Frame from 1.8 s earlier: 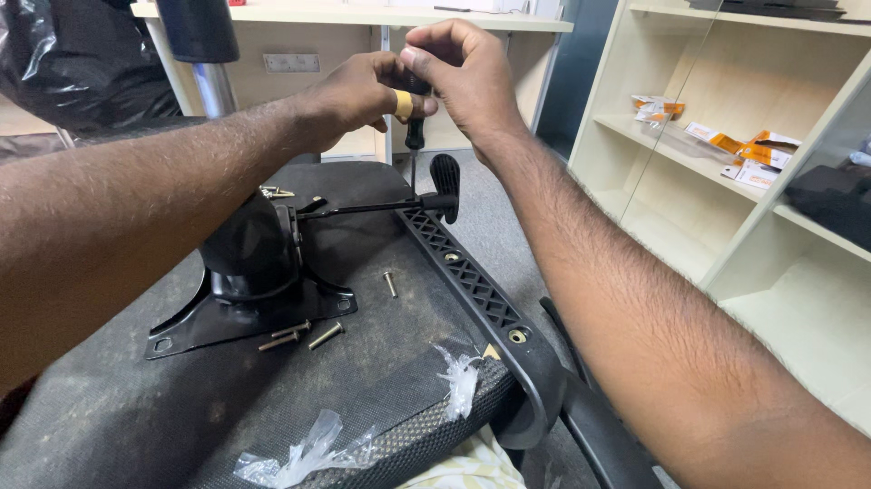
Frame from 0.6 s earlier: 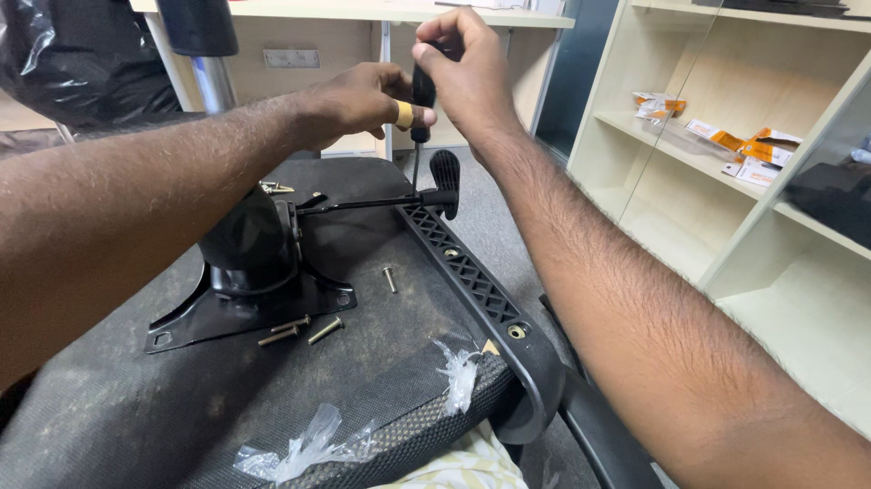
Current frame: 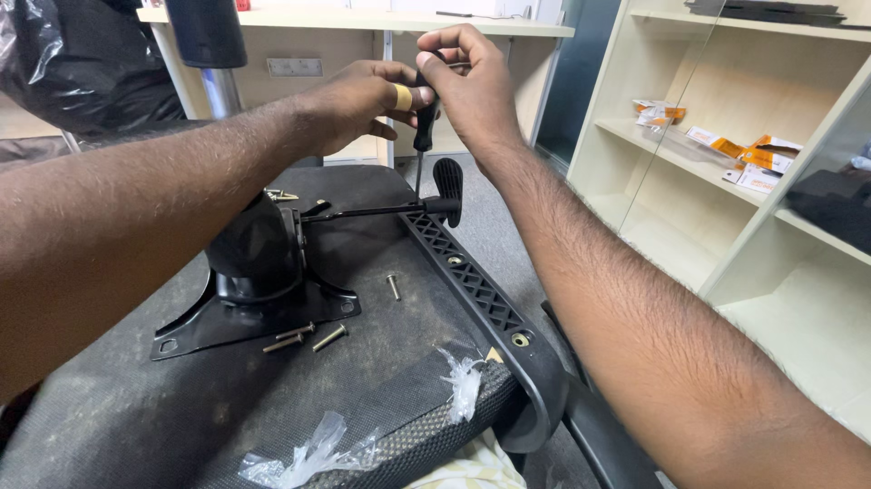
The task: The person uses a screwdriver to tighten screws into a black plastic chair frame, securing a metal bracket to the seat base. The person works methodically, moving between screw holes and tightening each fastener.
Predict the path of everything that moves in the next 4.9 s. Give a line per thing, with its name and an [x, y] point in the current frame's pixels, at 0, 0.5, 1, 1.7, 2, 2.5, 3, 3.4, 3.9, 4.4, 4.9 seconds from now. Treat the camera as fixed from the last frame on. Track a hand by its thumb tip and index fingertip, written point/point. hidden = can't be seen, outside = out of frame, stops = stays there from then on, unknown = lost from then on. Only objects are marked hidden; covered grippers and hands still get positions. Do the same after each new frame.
left hand: [429, 91]/[431, 101] [430, 98]/[427, 98] [423, 87]/[432, 98] [431, 92]/[426, 91] [419, 89]/[434, 99] [407, 112]/[418, 100] [420, 90]/[426, 92] [426, 102]/[421, 106] [433, 110]/[417, 114] [422, 91]/[426, 104] [410, 110]/[412, 100]
right hand: [425, 57]/[422, 46] [420, 59]/[427, 50] [435, 56]/[426, 43] [434, 60]/[437, 41] [441, 62]/[429, 38] [404, 69]/[423, 46] [440, 62]/[427, 40] [424, 65]/[430, 43] [414, 63]/[424, 46] [430, 63]/[426, 45] [411, 72]/[429, 41]

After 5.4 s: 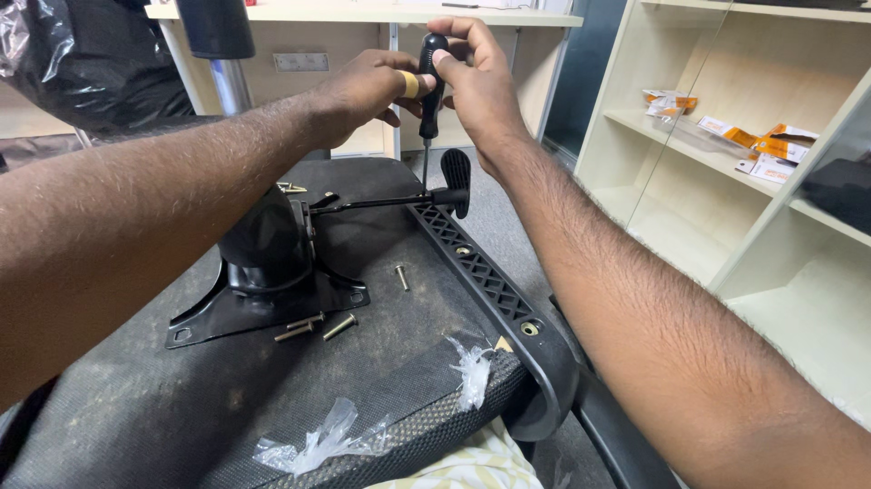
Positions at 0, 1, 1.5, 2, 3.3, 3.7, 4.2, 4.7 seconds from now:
left hand: [430, 77]/[436, 86] [435, 92]/[423, 69] [439, 92]/[431, 97] [439, 91]/[432, 92] [440, 94]/[432, 96] [439, 83]/[436, 96] [433, 95]/[431, 91] [435, 82]/[442, 98]
right hand: [441, 57]/[433, 30] [434, 51]/[431, 35] [428, 42]/[437, 32] [428, 47]/[432, 31] [440, 53]/[440, 35] [445, 55]/[439, 38] [422, 59]/[439, 41] [446, 53]/[444, 37]

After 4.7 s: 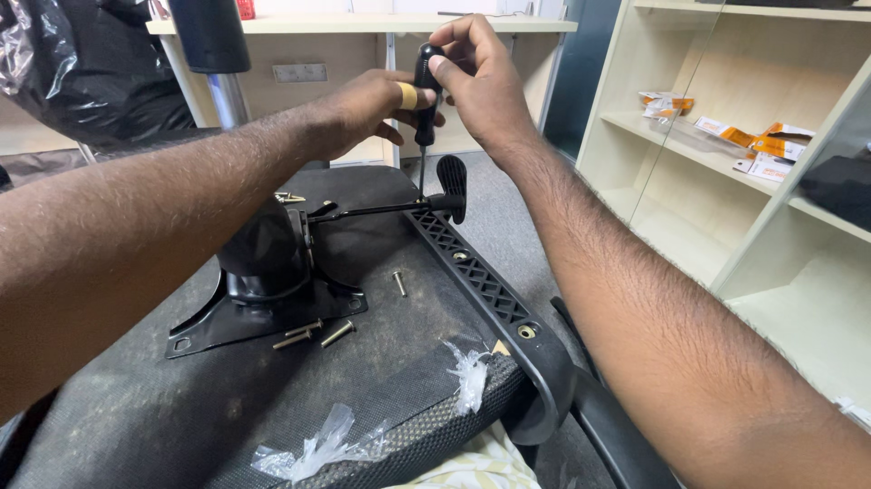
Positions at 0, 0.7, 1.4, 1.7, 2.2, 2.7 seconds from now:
left hand: [430, 91]/[437, 106] [450, 114]/[427, 122] [432, 100]/[437, 106] [436, 108]/[423, 114] [435, 101]/[426, 95] [435, 111]/[433, 112]
right hand: [440, 62]/[437, 47] [414, 54]/[449, 42] [452, 56]/[446, 38] [429, 61]/[433, 37] [428, 60]/[437, 37] [441, 71]/[438, 34]

